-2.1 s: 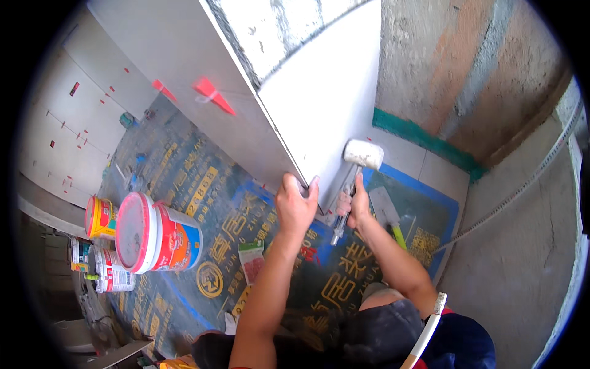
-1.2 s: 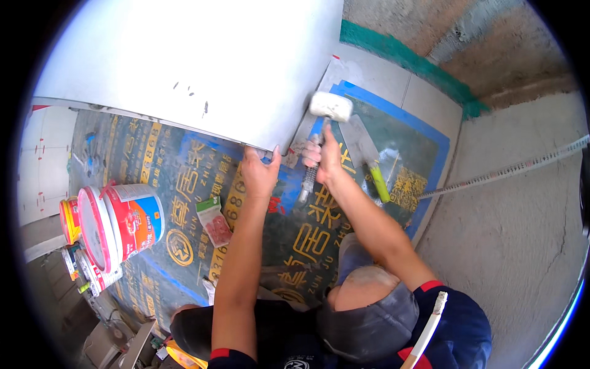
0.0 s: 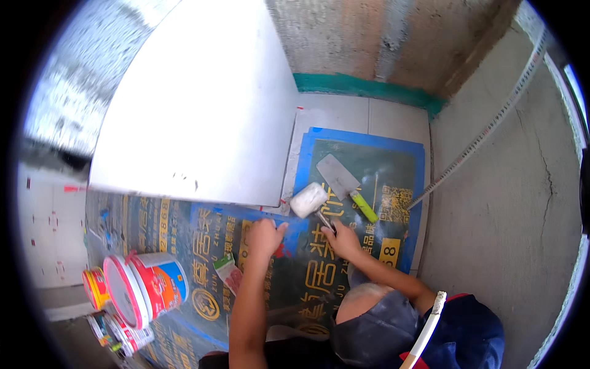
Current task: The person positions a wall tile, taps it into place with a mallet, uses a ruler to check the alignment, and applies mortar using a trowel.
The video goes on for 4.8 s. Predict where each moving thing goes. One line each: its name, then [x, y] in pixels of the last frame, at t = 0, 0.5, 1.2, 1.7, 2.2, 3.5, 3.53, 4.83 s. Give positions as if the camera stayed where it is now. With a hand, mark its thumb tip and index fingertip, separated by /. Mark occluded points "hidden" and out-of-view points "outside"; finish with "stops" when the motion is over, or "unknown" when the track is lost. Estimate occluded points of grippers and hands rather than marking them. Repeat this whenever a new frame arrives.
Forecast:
trowel with green handle: [348, 188] [348, 186] [331, 149] [327, 153] [327, 153] [327, 153] [327, 153] [330, 160]
left hand: [286, 224]/[272, 227] [273, 31]/[269, 24] outside outside outside [264, 258]/[261, 255] [249, 266]/[245, 264] [150, 201]/[161, 208]
right hand: [324, 228]/[331, 229] [350, 203]/[360, 202] [337, 147]/[341, 147] [301, 112]/[302, 111] [301, 111]/[302, 111] [337, 117]/[337, 117] [338, 119]/[338, 118] [331, 168]/[337, 154]

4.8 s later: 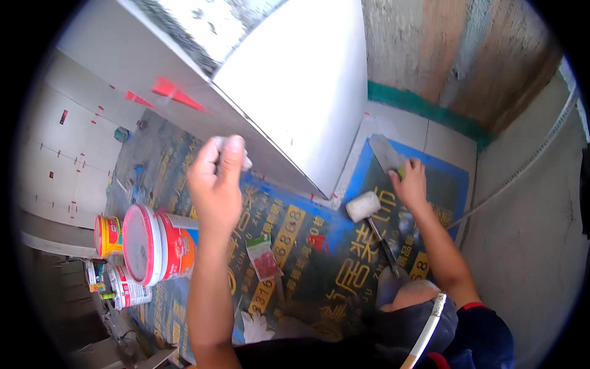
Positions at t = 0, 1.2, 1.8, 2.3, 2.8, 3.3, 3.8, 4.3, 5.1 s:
white rubber mallet: [370, 219] [378, 192] [368, 131] [372, 132] [370, 130] [392, 132] [381, 127] [381, 124] [376, 209]
left hand: [236, 144]/[242, 157] [299, 165]/[269, 154] [301, 170]/[274, 169] [308, 165]/[280, 166] [310, 167]/[277, 167] [317, 165]/[283, 162] [315, 169]/[283, 170] [318, 163]/[284, 165] [310, 168]/[284, 168]
right hand: [391, 172]/[397, 161] [373, 207]/[372, 218] [366, 132]/[361, 139] [365, 131]/[362, 140] [363, 134]/[360, 141] [380, 130]/[376, 136] [373, 128]/[369, 137] [373, 128]/[370, 137] [376, 224]/[383, 231]

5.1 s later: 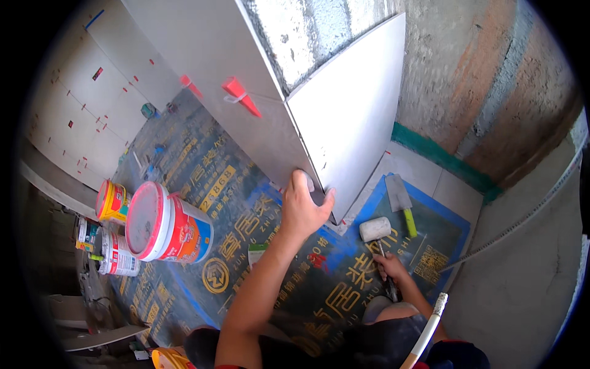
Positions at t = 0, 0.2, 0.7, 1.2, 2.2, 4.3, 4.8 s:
left hand: [332, 190]/[309, 185] [322, 196]/[306, 189] [336, 195]/[314, 192] [332, 195]/[310, 190] [409, 58]/[408, 47] unknown
right hand: [375, 256]/[380, 263] [372, 261]/[377, 267] [380, 258]/[379, 268] [378, 245]/[373, 258] [392, 162]/[394, 160] [382, 154]/[386, 154] [397, 156]/[401, 155]

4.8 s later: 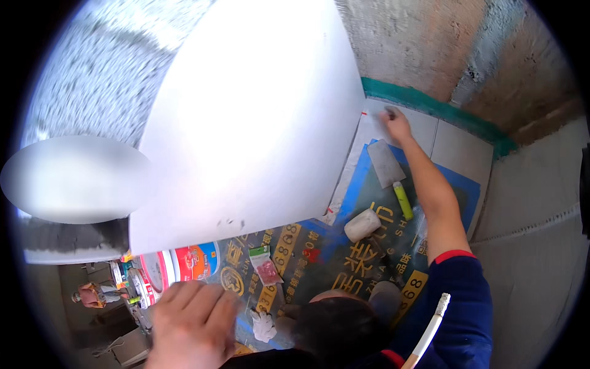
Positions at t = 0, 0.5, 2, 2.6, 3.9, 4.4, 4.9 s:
white rubber mallet: [369, 232] [369, 232] [359, 195] [378, 163] [345, 214] [365, 214] [376, 224]
left hand: [230, 311]/[230, 304] [311, 226]/[294, 224] [325, 209]/[313, 213] [318, 208]/[308, 206] [322, 210]/[313, 210] [318, 212]/[308, 210] [303, 205]/[283, 212]
right hand: [382, 114]/[387, 110] [368, 266]/[377, 257] [360, 198]/[356, 213] [370, 157]/[360, 174] [341, 218]/[335, 237] [367, 222]/[363, 241] [378, 233]/[372, 252]

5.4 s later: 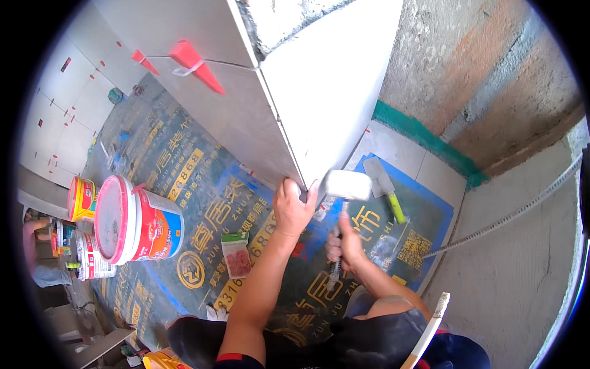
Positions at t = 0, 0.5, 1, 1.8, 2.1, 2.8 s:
white rubber mallet: [345, 205] [353, 197] [352, 198] [367, 237] stops
left hand: [316, 184]/[297, 186] [312, 158]/[288, 167] [305, 161]/[287, 172] [220, 131]/[232, 82] [181, 85]/[252, 33] outside
right hand: [345, 213]/[337, 234] [356, 208]/[349, 229] [356, 210]/[350, 231] [372, 257]/[377, 255] stops

